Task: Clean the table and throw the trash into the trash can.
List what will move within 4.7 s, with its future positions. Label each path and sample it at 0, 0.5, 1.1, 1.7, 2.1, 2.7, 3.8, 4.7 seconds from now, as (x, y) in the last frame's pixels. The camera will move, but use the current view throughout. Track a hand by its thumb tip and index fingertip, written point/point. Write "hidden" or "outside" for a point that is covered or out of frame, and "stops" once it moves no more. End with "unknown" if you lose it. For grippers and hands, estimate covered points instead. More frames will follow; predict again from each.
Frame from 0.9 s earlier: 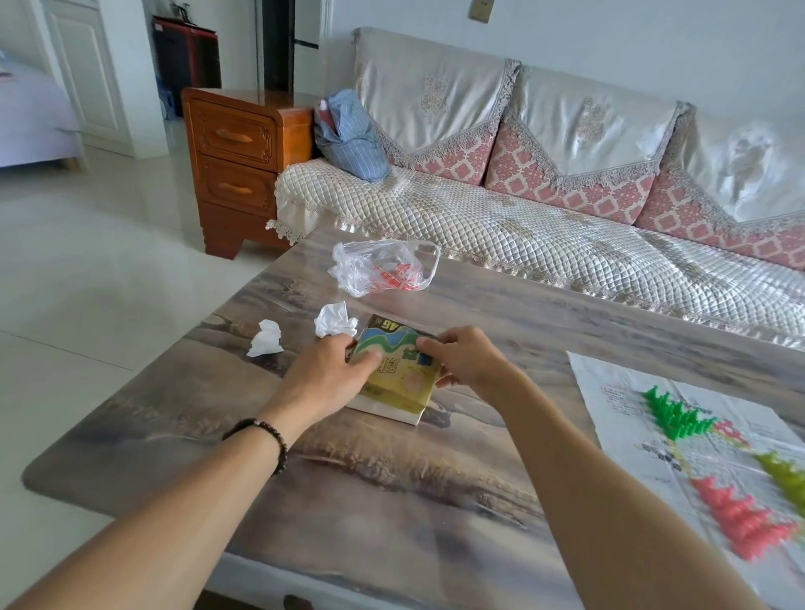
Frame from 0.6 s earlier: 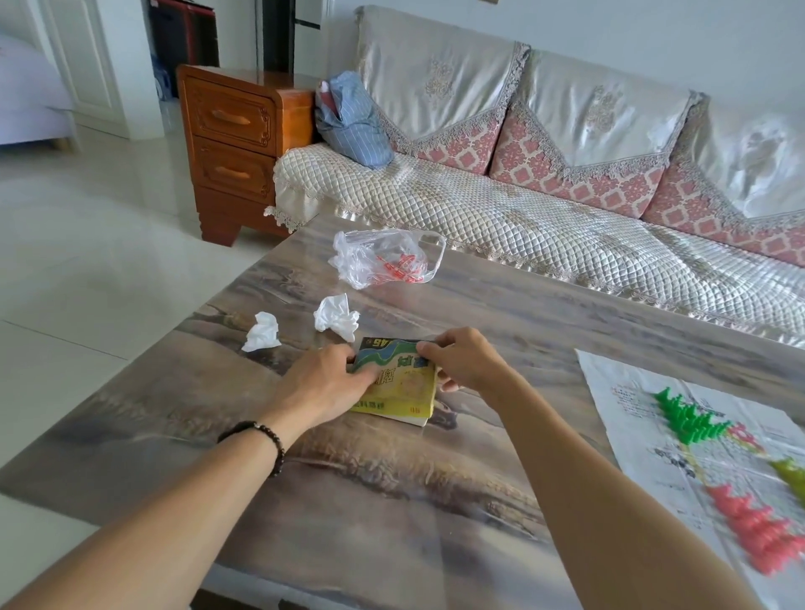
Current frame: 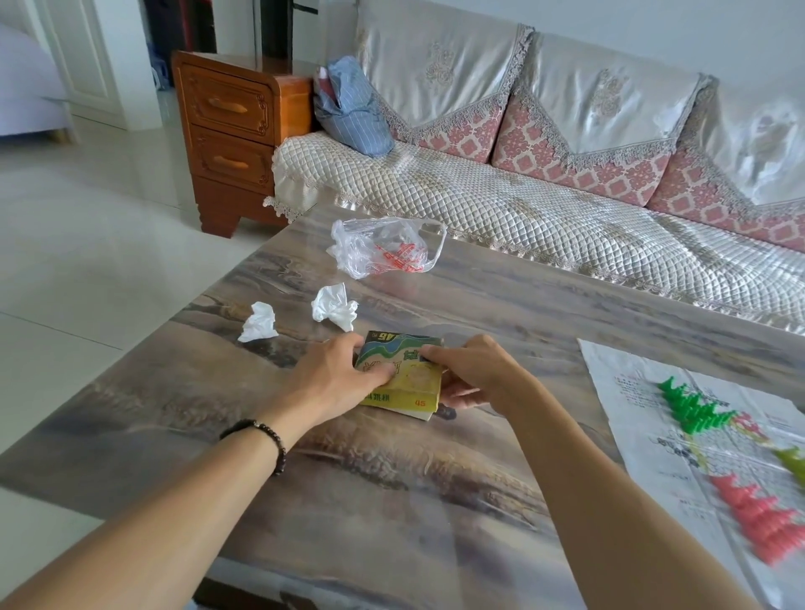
yellow-green flat package: (401, 372) (405, 379) (403, 383) (232, 399) (186, 391) (201, 410) hidden hidden
smaller crumpled white tissue: (258, 323) (258, 323) (258, 323) (258, 323) (258, 323) (268, 320) (369, 261) outside
clear plastic bag with red print: (385, 247) (385, 247) (385, 247) (385, 247) (385, 247) (385, 247) (387, 270) outside
left hand: (396, 364)/(377, 349) (416, 388)/(385, 353) (410, 410)/(387, 360) (228, 457)/(206, 358) (160, 442)/(139, 349) (262, 336)/(280, 283) (380, 270)/(373, 260) outside
right hand: (420, 352)/(432, 377) (425, 374)/(428, 390) (437, 382)/(442, 346) (252, 396)/(252, 368) (194, 383)/(220, 346) (326, 319)/(317, 277) (396, 266)/(400, 261) outside

